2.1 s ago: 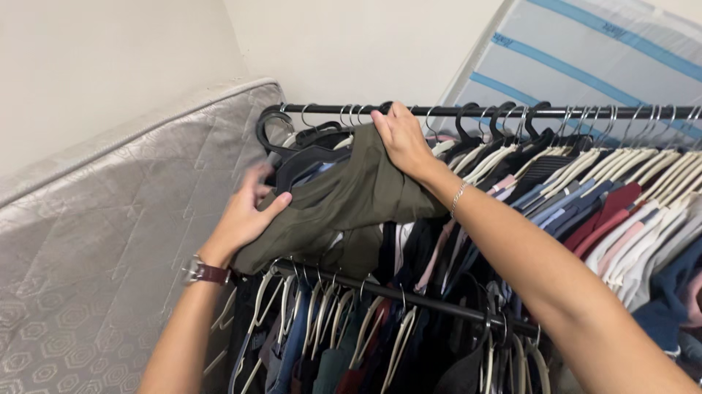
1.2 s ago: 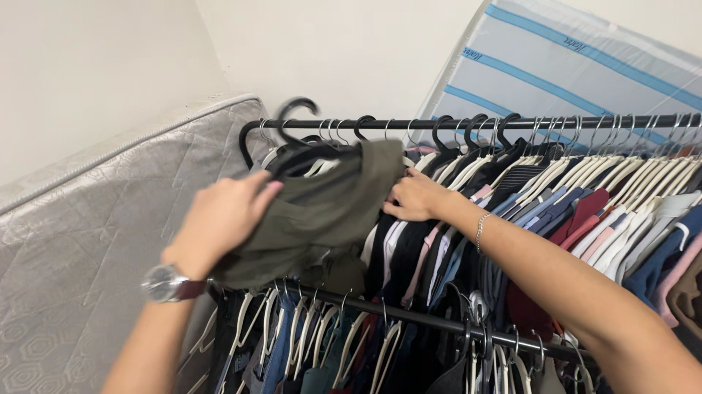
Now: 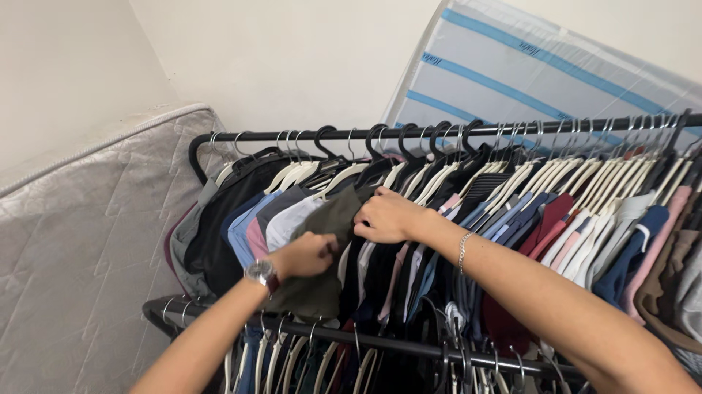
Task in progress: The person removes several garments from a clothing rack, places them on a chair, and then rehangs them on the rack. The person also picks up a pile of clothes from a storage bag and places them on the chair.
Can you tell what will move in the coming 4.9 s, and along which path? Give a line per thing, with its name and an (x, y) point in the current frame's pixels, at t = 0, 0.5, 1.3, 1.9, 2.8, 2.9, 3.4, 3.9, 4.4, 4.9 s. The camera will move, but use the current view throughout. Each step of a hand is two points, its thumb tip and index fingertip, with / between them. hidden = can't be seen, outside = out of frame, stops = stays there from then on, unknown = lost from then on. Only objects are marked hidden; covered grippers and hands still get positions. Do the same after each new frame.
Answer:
olive green T-shirt on black hanger: (327, 235) (337, 223) (323, 235) (320, 224) stops
left hand: (332, 262)/(334, 249) (350, 295)/(347, 286) (350, 283)/(348, 281) (363, 254)/(379, 211) unknown
right hand: (361, 231)/(370, 232) (362, 240)/(369, 242) (356, 239)/(362, 238) (432, 259)/(407, 230) unknown

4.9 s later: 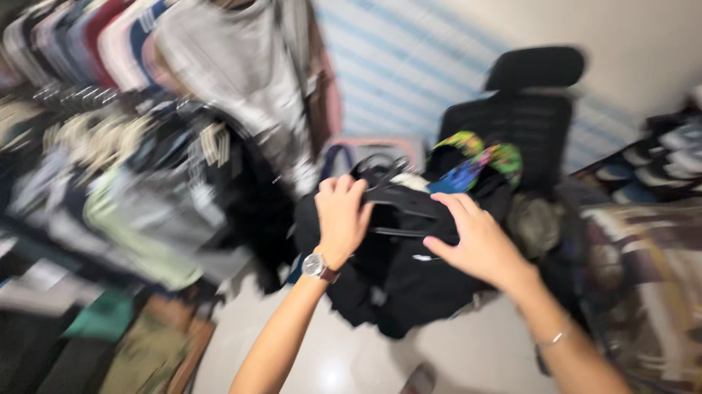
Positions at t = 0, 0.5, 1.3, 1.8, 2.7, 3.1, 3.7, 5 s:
black pants on black hanger: (389, 257) outside (256, 343) (233, 296) (198, 225) (222, 225) (227, 170) (227, 170)
light gray shorts on white hanger: hidden (414, 249) (414, 249) (414, 249) (414, 249) (414, 249) (414, 249) (402, 258)
left hand: (368, 209)/(365, 191) (260, 327)/(250, 308) (254, 197)/(258, 192) (228, 176)/(232, 169) (218, 174)/(226, 161) (202, 184)/(210, 168) (172, 211)/(174, 191) (375, 210)/(370, 191)
right hand: (430, 246)/(439, 207) (313, 369)/(299, 325) (342, 371)/(340, 321) unknown

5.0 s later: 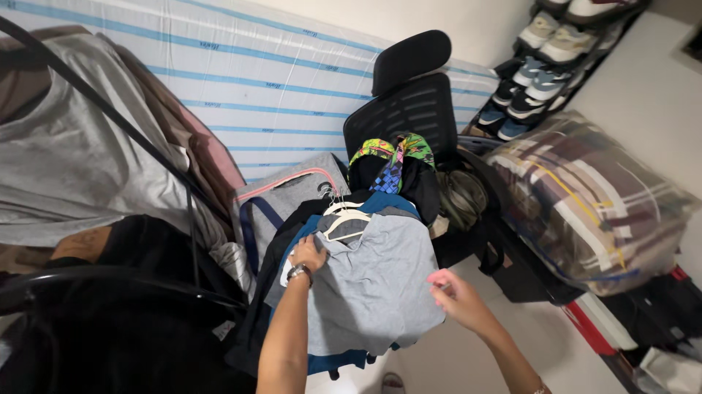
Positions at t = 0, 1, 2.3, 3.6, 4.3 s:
light gray shorts on white hanger: (373, 282) (375, 296) outside outside outside
left hand: (325, 250)/(310, 233) (328, 274)/(323, 262) outside outside/(97, 367) (79, 316)/(85, 286)
right hand: (431, 290)/(429, 284) (399, 249)/(394, 219) outside outside outside

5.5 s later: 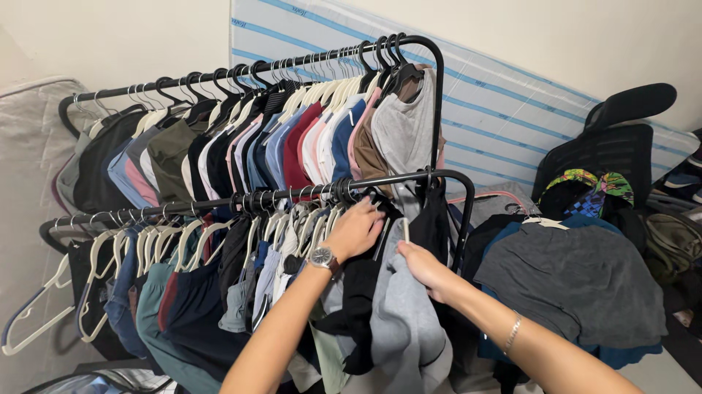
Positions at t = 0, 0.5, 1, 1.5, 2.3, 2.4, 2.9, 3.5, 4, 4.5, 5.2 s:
light gray shorts on white hanger: (408, 312) (417, 315) (433, 316) (431, 305) (399, 281) stops
dark gray shorts on white hanger: (570, 282) (570, 282) (570, 282) (570, 282) (570, 282) (570, 282) (570, 282) (562, 290) (620, 256) outside outside
left hand: (383, 224)/(382, 215) (417, 197)/(413, 211) (401, 268)/(408, 243) (380, 310)/(384, 292) (436, 281)/(432, 255) (484, 303)/(481, 282) (529, 262)/(524, 261) (505, 257)/(492, 243) (542, 251)/(533, 244) (498, 341)/(473, 303) (241, 336)/(255, 328)
right hand: (400, 242)/(392, 254) (410, 238)/(397, 241) (432, 258)/(421, 268) (420, 233)/(413, 245) (427, 255)/(431, 247) (458, 260)/(460, 252) (612, 264)/(615, 258) (678, 270)/(677, 265) (646, 239)/(636, 219) (552, 375)/(551, 371) outside

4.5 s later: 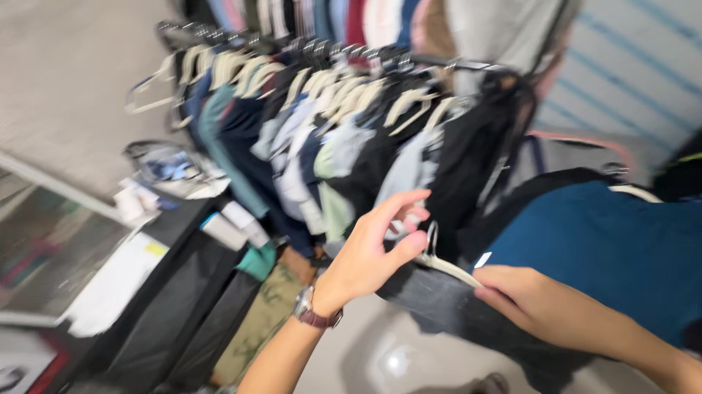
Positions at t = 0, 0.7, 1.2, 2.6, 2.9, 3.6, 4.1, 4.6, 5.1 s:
dark gray shorts on white hanger: (483, 317) (305, 270) (279, 215) (240, 142) (269, 148) (252, 128) stops
teal blue shorts on white hanger: (609, 252) (609, 252) (609, 252) (609, 252) (609, 252) (609, 252) (609, 252) (609, 252) (560, 275)
left hand: (422, 235)/(425, 201) (251, 155)/(266, 156) (296, 122)/(289, 105) (254, 100)/(264, 89) (257, 103)/(265, 91) (269, 130)/(279, 102) (500, 278)/(535, 264) (574, 221)/(569, 207) (563, 206)/(556, 186)
right hand: (478, 298)/(483, 298) (318, 244)/(329, 248) (289, 213)/(301, 220) (249, 99)/(259, 107) (286, 97)/(295, 105) (272, 136)/(277, 126) (486, 286)/(493, 278) (663, 350)/(669, 349) outside

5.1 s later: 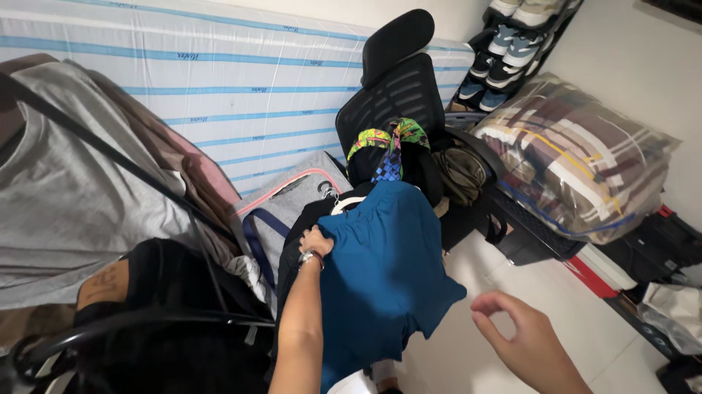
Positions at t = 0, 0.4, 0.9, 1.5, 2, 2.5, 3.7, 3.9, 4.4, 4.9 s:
teal blue shorts on white hanger: (378, 274) (387, 270) (449, 365) outside outside outside outside outside outside outside
left hand: (332, 239)/(315, 225) (339, 234)/(327, 228) (347, 389)/(331, 381) outside outside outside outside outside outside outside
right hand: (475, 316)/(477, 308) (487, 277)/(486, 269) (445, 306)/(424, 271) outside outside outside outside outside outside outside

